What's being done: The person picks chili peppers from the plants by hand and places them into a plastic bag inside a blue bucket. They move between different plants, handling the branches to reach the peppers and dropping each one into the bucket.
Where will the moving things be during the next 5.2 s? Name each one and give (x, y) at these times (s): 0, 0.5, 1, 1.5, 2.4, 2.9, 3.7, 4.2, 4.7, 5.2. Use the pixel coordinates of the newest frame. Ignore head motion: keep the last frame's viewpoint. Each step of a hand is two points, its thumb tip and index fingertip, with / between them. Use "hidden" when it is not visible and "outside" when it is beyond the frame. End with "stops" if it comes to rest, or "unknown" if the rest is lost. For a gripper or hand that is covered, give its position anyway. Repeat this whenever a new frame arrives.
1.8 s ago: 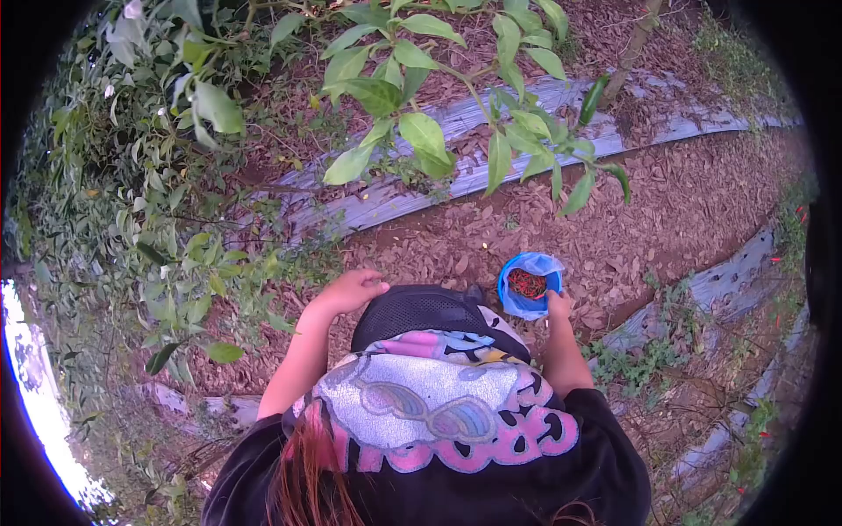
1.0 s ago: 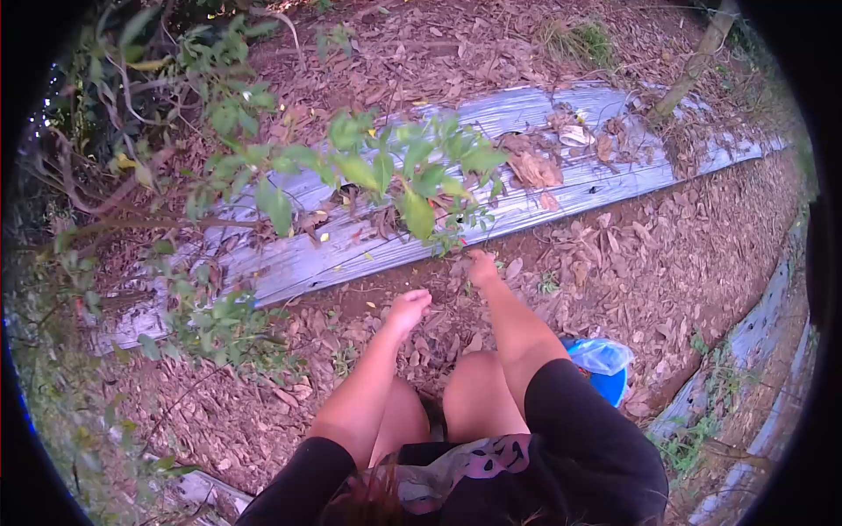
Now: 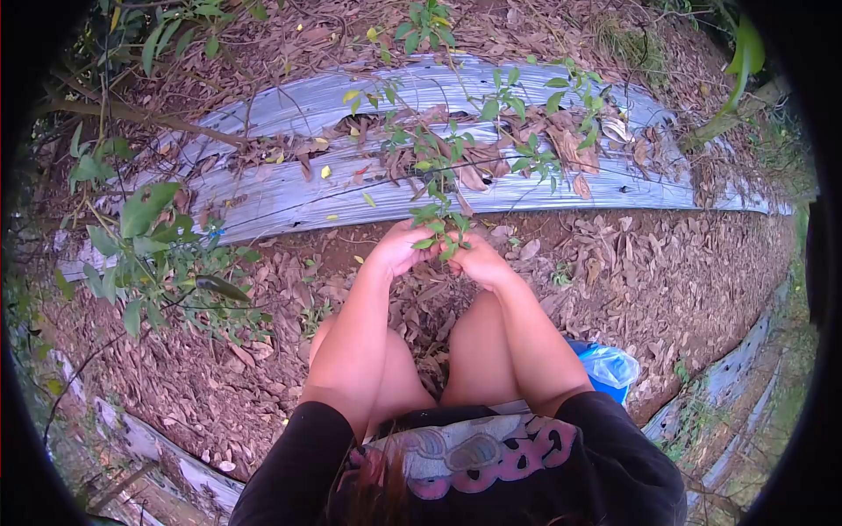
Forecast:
left hand: (434, 225)/(440, 224) (448, 230)/(453, 231) (448, 233)/(449, 227) (447, 222)/(448, 220) (454, 232)/(453, 231) (430, 237)/(411, 236) (309, 388)/(307, 357) outside outside outside
right hand: (442, 245)/(438, 252) (450, 240)/(448, 250) (456, 240)/(450, 239) (451, 237)/(446, 242) (459, 228)/(457, 235) (533, 246)/(535, 241) unknown

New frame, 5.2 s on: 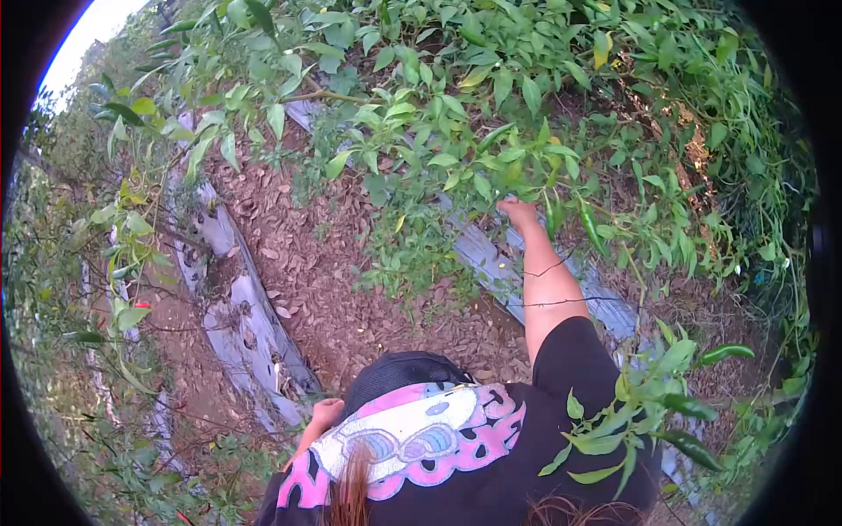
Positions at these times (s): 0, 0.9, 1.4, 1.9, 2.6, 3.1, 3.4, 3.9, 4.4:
left hand: (342, 401)/(341, 402) (352, 403)/(351, 406) (355, 406)/(354, 410) (352, 399)/(352, 402) (352, 402)/(350, 405) (356, 399)/(358, 396) (356, 401)/(353, 401) (352, 400)/(349, 399) (348, 396)/(345, 396)
right hand: (502, 203)/(504, 205) (505, 198)/(506, 199) (507, 202)/(501, 203) (515, 204)/(507, 204) (499, 203)/(499, 213) (495, 206)/(492, 209) (501, 206)/(497, 208) (500, 210)/(501, 216) (509, 221)/(509, 217)

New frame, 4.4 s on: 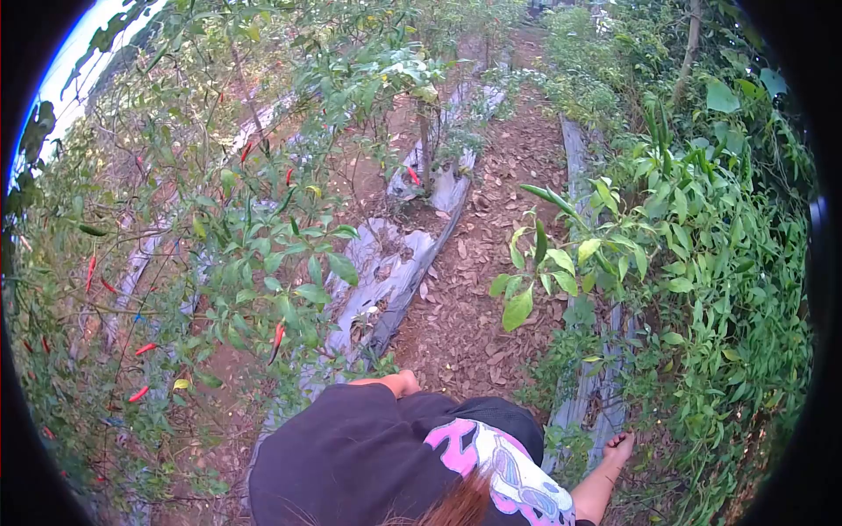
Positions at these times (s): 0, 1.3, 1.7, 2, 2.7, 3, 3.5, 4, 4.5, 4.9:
left hand: (413, 396)/(410, 393) (503, 413)/(497, 408) (505, 443)/(503, 435) (498, 451)/(498, 442) (478, 511)/(481, 504) outside unknown
right hand: (628, 430)/(630, 428) outside outside outside/(382, 523) outside outside unknown

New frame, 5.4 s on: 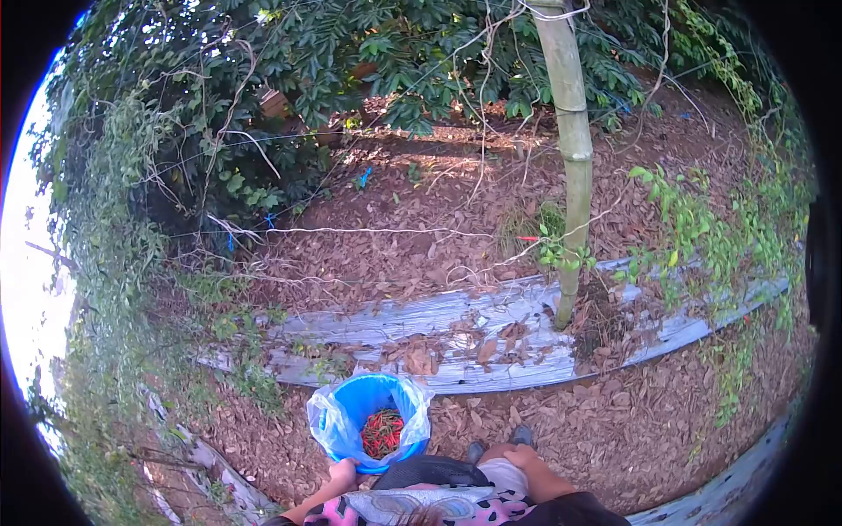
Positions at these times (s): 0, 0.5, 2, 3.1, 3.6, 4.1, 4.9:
blue plastic bucket: (372, 421) (379, 411) (361, 409) (356, 409) (354, 407) (361, 401) (447, 404)
clear plastic bag with chili peppers: (374, 425) (382, 416) (358, 410) (355, 410) (354, 408) (358, 400) (445, 401)
left hand: (356, 461)/(355, 460) (370, 457)/(371, 457) (354, 459)/(351, 455) (352, 457)/(350, 452) (350, 454)/(347, 448) (342, 442)/(341, 435) (404, 437)/(406, 425)
right hand: (507, 451)/(513, 451) (527, 432)/(532, 435) (535, 239)/(533, 239) (591, 252)/(592, 252) (594, 269)/(593, 269) (596, 293)/(593, 287) (716, 381)/(713, 377)

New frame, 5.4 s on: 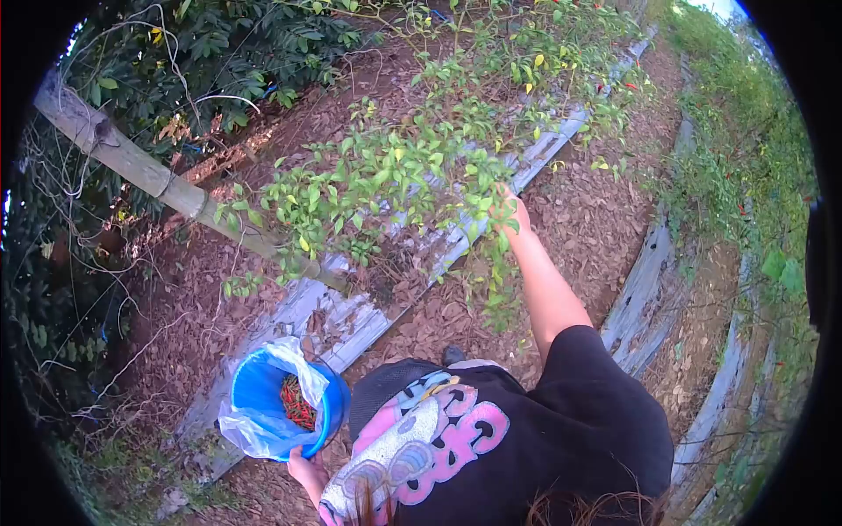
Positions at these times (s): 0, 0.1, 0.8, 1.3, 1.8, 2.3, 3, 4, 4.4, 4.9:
blue plastic bucket: (288, 401) (291, 401) (310, 376) (310, 377) (322, 365) (383, 338) (579, 298) (620, 218) (630, 189) (614, 179)
clear plastic bag with chili peppers: (282, 402) (285, 402) (307, 377) (309, 382) (320, 368) (383, 341) (587, 292) (608, 215) (617, 186) (614, 171)
left hand: (297, 447)/(297, 442) (303, 446)/(303, 441) (320, 419)/(319, 417) (336, 425)/(337, 422) (343, 407)/(345, 404) (373, 382)/(372, 379) (562, 321)/(553, 319) (613, 225)/(608, 239) (625, 208)/(622, 219) (629, 172)/(620, 169)
right hand: (491, 199)/(492, 191) (482, 201)/(483, 196) (467, 230)/(473, 230) (465, 215)/(468, 227) (489, 241)/(485, 235) (529, 245)/(519, 245) (624, 284)/(622, 276) (641, 244)/(638, 243) (651, 211)/(647, 210) (637, 191)/(634, 193)

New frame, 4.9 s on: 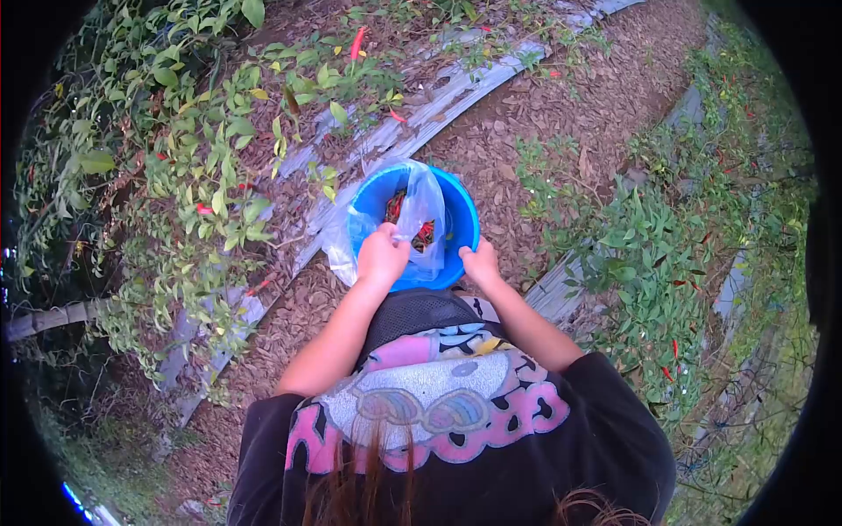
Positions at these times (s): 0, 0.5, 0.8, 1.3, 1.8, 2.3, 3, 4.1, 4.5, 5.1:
blue plastic bucket: (414, 227) (414, 209) (416, 205) (448, 195) (451, 215) (461, 222) stops
clear plastic bag with chili peppers: (397, 226) (404, 205) (403, 200) (439, 194) (442, 209) (451, 219) (457, 238) (458, 220) (456, 233) (458, 235)
left hand: (405, 242)/(395, 232) (443, 262)/(450, 222) (453, 262)/(447, 219) (406, 268)/(406, 259) (430, 230)/(432, 221) (422, 243)/(419, 238) (418, 251)/(413, 239) (438, 233)/(433, 221) (426, 255)/(425, 254) (439, 248)/(431, 240)
right hand: (463, 248)/(462, 244) (464, 227)/(461, 222) (463, 223)/(460, 219) (470, 224)/(470, 220) (473, 229)/(476, 228) (475, 240)/(476, 240) (504, 255)/(500, 257) (464, 234)/(467, 226) (471, 259)/(472, 260) (478, 251)/(494, 237)

